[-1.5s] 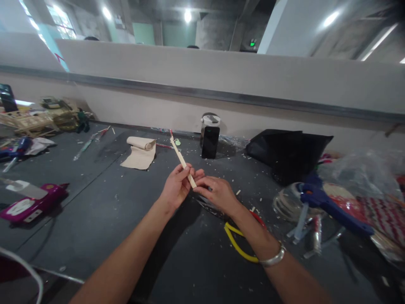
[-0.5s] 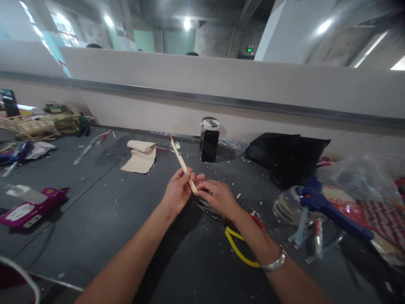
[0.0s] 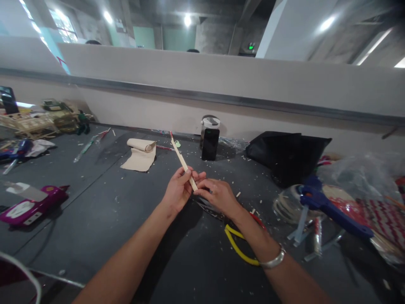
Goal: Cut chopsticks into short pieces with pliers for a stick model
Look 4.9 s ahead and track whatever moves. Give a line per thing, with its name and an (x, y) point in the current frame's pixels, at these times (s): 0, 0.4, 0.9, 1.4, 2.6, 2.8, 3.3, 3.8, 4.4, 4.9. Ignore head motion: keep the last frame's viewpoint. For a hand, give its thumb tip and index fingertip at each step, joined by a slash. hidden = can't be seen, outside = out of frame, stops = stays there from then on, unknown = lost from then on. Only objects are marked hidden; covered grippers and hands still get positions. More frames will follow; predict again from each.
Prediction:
bunch of bare wooden chopsticks: (184, 165) (183, 166) (184, 165) (195, 165) (208, 182) (208, 183) (177, 167) stops
left hand: (193, 171)/(191, 171) (192, 170)/(189, 170) (193, 171)/(190, 170) (203, 176)/(203, 176) (211, 184)/(215, 189) (213, 185)/(215, 190) (182, 167)/(183, 169) (184, 169)/(186, 170) stops
right hand: (196, 190)/(196, 191) (195, 193)/(197, 191) (194, 191)/(197, 192) (210, 171)/(208, 170) (208, 172)/(209, 181) (208, 173)/(209, 181) (193, 194)/(192, 190) (193, 192)/(191, 193) stops

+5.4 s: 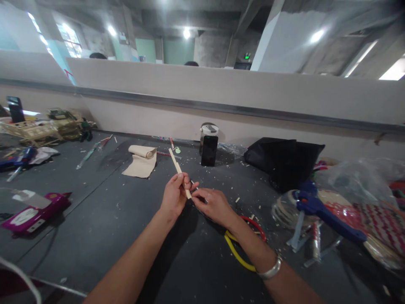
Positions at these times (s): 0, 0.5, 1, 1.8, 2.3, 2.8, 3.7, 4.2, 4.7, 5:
bunch of bare wooden chopsticks: (180, 174) (181, 170) (173, 170) (182, 176) (183, 178) (185, 178) (187, 174) (181, 183) (185, 194) (188, 199)
shears with red and yellow handles: (233, 232) (233, 232) (233, 232) (233, 232) (233, 232) (233, 232) (233, 232) (231, 229) (238, 232) (261, 236)
left hand: (185, 174)/(186, 176) (188, 173)/(189, 175) (179, 171)/(180, 172) (187, 174)/(188, 176) (190, 176)/(190, 179) (191, 176)/(192, 178) (193, 173)/(192, 174) (186, 182)/(187, 185) (189, 195)/(192, 200) (193, 201)/(196, 206)
right hand: (195, 198)/(192, 201) (208, 187)/(203, 189) (238, 238)/(232, 222) (196, 200)/(196, 200) (197, 203)/(196, 206) (197, 202)/(198, 207) (200, 200)/(197, 203) (239, 238)/(232, 222) (243, 244)/(237, 223) (249, 247)/(243, 221)

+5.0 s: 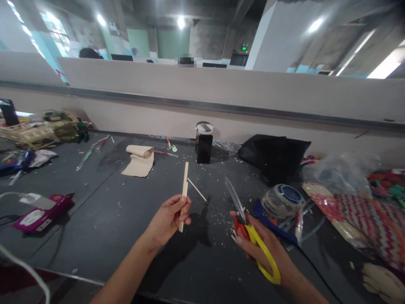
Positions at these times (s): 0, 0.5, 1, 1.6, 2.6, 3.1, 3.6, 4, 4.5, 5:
bunch of bare wooden chopsticks: (184, 197) (181, 196) (180, 198) (182, 201) (176, 191) (180, 193) (182, 211) (184, 221) (197, 230) (197, 232)
shears with red and yellow handles: (247, 226) (225, 265) (225, 265) (225, 265) (225, 265) (225, 265) (235, 256) (245, 248) (234, 238) (234, 242)
blue hot glue gun: (272, 226) (272, 226) (274, 222) (299, 176) (292, 190) stops
left hand: (188, 198)/(191, 202) (184, 198)/(186, 201) (183, 200)/(186, 203) (185, 202)/(187, 206) (181, 192)/(182, 193) (186, 194)/(187, 198) (186, 213)/(188, 220) (186, 225)/(187, 235) (199, 233)/(199, 244) (200, 235)/(200, 248)
right hand: (238, 236)/(233, 214) (259, 246)/(251, 228) (283, 231)/(274, 216) (309, 179)/(298, 169) (315, 197)/(311, 180) (234, 272)/(226, 245) unknown

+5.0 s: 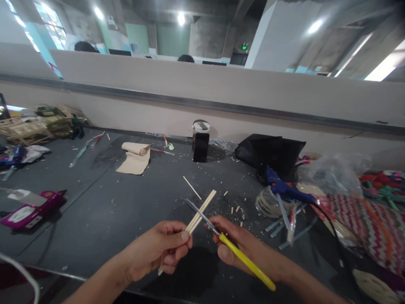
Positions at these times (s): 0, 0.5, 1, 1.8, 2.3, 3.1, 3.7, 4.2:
bunch of bare wooden chopsticks: (189, 230) (193, 236) (196, 240) (196, 229) (199, 224) (197, 226) (205, 226) (204, 227)
shears with red and yellow handles: (225, 239) (228, 246) (230, 248) (229, 240) (228, 238) (230, 238) (237, 240) (236, 241)
left hand: (192, 232)/(191, 245) (197, 238)/(195, 253) (201, 244)/(198, 257) (204, 239)/(204, 231) (202, 225)/(201, 233) (204, 222)/(203, 224) (209, 231)/(213, 232) (206, 233)/(211, 230)
right hand: (216, 250)/(210, 231) (213, 249)/(211, 246) (221, 255)/(216, 251) (221, 247)/(220, 249) (218, 244)/(220, 248) (221, 243)/(220, 246) (226, 248)/(223, 244) (225, 250)/(226, 249)

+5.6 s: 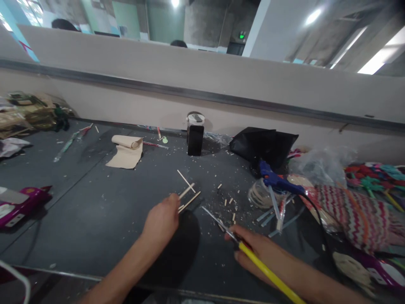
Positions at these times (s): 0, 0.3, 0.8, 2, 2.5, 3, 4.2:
bunch of bare wooden chopsticks: (177, 203) (166, 210) (170, 208) (192, 184) (188, 185) (191, 181) (191, 183)
shears with red and yellow handles: (244, 247) (248, 232) stops
left hand: (176, 207)/(178, 208) (162, 212)/(163, 212) (166, 212)/(162, 218) (196, 192)/(199, 181) (195, 204)/(196, 205) (193, 194)/(196, 198) (192, 194)/(193, 202)
right hand: (237, 252)/(227, 237) (252, 244)/(242, 220) (186, 204)/(194, 215) (194, 178)/(192, 175) (185, 191)/(186, 199) (192, 184)/(188, 185) (189, 187)/(186, 188)

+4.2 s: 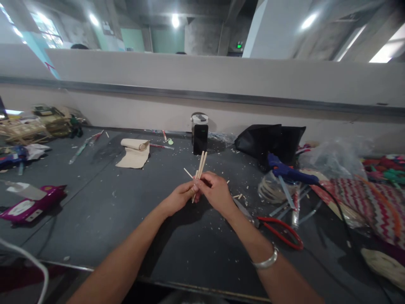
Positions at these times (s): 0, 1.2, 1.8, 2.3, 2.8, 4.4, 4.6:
bunch of bare wooden chopsticks: (199, 177) (198, 175) (197, 176) (198, 175) (199, 176) (179, 164) (181, 167)
chopsticks in red-printed plastic sleeve: (296, 207) (296, 207) (296, 207) (296, 207) (296, 207) (314, 247) (230, 228)
left hand: (200, 187)/(201, 196) (199, 193)/(203, 189) (196, 186)/(200, 182) (197, 185)/(201, 182) (199, 188)/(202, 186) (189, 173)/(190, 178) (193, 175)/(198, 179)
right hand: (196, 180)/(194, 182) (194, 182)/(193, 184) (193, 182)/(192, 184) (194, 181)/(194, 183) (195, 181)/(195, 183) (309, 254)/(316, 271) (235, 248)/(240, 266)

